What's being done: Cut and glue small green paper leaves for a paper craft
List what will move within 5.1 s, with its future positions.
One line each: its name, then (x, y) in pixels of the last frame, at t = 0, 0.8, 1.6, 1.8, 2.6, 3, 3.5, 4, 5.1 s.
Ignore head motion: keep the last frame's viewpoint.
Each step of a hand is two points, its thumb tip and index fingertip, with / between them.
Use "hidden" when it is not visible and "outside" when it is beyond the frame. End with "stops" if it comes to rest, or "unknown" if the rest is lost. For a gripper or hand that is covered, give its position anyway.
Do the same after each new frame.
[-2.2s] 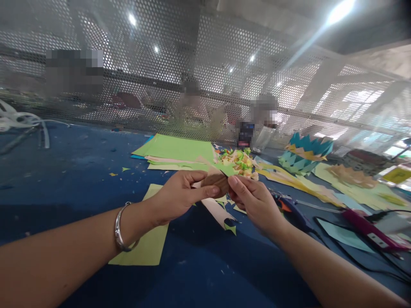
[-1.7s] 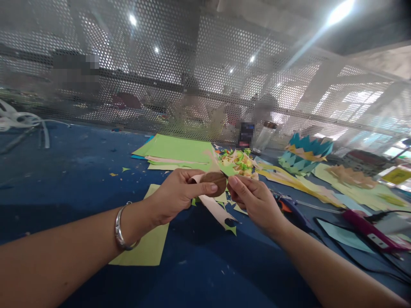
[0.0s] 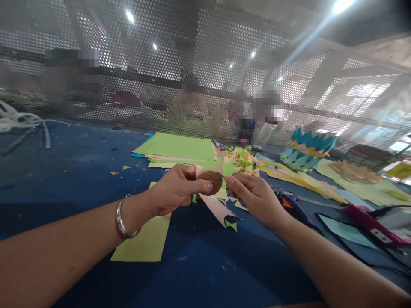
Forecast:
small dark thread snips: (223, 176) (221, 179) (234, 180) (236, 178) (225, 173) (224, 176) stops
left hand: (216, 185)/(213, 187) (218, 193)/(208, 197) (221, 194)/(213, 199) (223, 186)/(220, 186) (215, 173)/(214, 172) (220, 182)/(216, 183) (217, 182)/(215, 184) (217, 179)/(211, 186) (219, 185)/(210, 194)
right hand: (226, 178)/(236, 198) (224, 179)/(235, 198) (219, 189)/(224, 191) (222, 185)/(227, 189) (227, 175)/(233, 195) (226, 176)/(234, 197) stops

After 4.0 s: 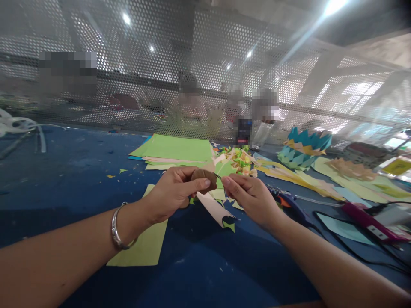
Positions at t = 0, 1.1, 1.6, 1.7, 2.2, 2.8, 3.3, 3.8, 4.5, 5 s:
brown cardboard circle: (204, 181) (206, 183) (207, 185) (206, 185) (207, 187) (207, 191) (205, 197) (192, 217) (174, 245) (174, 245)
pale pink paper strip: (215, 208) (215, 208) (215, 208) (215, 208) (215, 208) (215, 208) (215, 208) (215, 208) (212, 206) (206, 201)
left hand: (213, 181)/(207, 188) (215, 187)/(206, 196) (215, 190)/(212, 196) (215, 190)/(212, 196) (216, 192)/(217, 196) (216, 197)/(215, 204) (215, 208)/(214, 212) (208, 242)/(212, 221) (191, 200)/(201, 184) (191, 178)/(205, 177)

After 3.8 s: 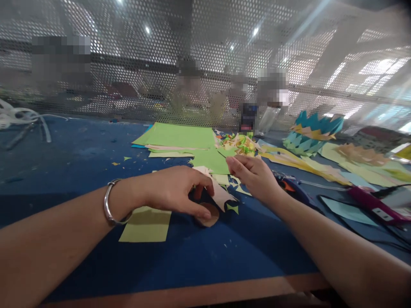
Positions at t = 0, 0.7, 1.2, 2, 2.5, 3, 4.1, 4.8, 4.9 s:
brown cardboard circle: (196, 199) (179, 224) stops
small dark thread snips: (222, 155) (220, 160) (217, 163) (221, 176) (218, 177) hidden hidden hidden hidden
pale pink paper strip: (220, 193) (215, 188) (209, 183) (173, 154) stops
small folded green and pink paper leaves: hidden hidden hidden (205, 178) (207, 171) (216, 173) stops
left hand: (211, 220)/(215, 202) (194, 184)/(203, 168) (194, 163)/(207, 162) (203, 181)/(205, 183) (207, 169)/(208, 168) (213, 175)/(221, 172) (220, 167)/(213, 166) stops
right hand: (227, 158)/(237, 177) (223, 162)/(234, 179) (221, 165)/(232, 180) (221, 180)/(230, 184) (224, 177)/(234, 183) (216, 172)/(219, 180) (215, 177)/(219, 176) (217, 177)/(221, 174) (218, 176)/(221, 173)

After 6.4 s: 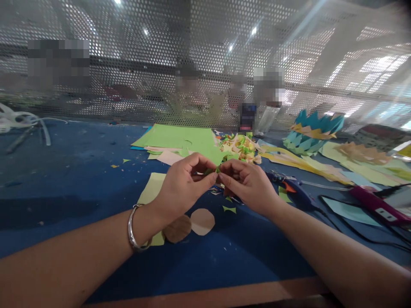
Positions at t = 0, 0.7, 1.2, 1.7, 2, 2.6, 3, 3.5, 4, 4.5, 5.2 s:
small folded green and pink paper leaves: (218, 172) (217, 174) (217, 174) (217, 177) (217, 179) (212, 181) (209, 189) (209, 195) (213, 184) (218, 178) (218, 178)
left hand: (218, 174)/(215, 170) (215, 171)/(213, 165) (217, 177)/(213, 165) (215, 179)/(213, 162) (214, 179)/(213, 166) (211, 176)/(208, 168) (209, 184)/(210, 180) (212, 188)/(214, 184) (211, 170)/(208, 170) (207, 178)/(216, 178) (206, 177)/(215, 178)
right hand: (218, 176)/(219, 179) (223, 176)/(221, 177) (221, 178)/(220, 176) (221, 180)/(219, 178) (220, 182)/(218, 181) (220, 184)/(218, 185) (218, 194)/(208, 184) (217, 201)/(211, 196) (219, 191)/(214, 183) (222, 182)/(219, 174) (222, 182)/(218, 174)

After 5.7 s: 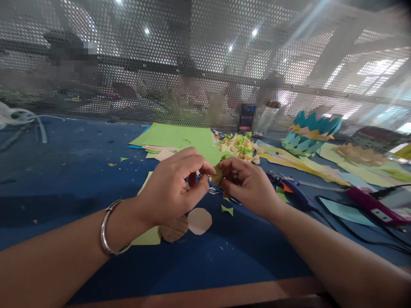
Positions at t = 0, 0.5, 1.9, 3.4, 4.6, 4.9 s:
right hand: (220, 183)/(217, 174) (221, 183)/(217, 175) (218, 182)/(216, 175) (217, 184)/(216, 177) (216, 187)/(216, 182) (216, 187)/(216, 185)

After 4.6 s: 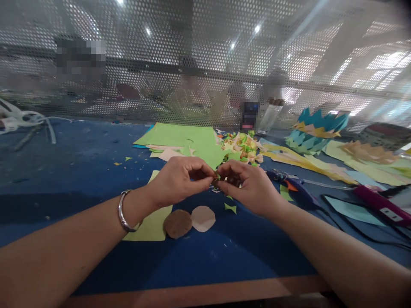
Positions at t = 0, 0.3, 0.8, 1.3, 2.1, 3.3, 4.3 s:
left hand: (212, 179)/(215, 181) (211, 180)/(214, 182) (211, 179)/(214, 179) (207, 179)/(213, 183) (207, 181)/(213, 183) (207, 182)/(209, 186) (208, 182)/(208, 188)

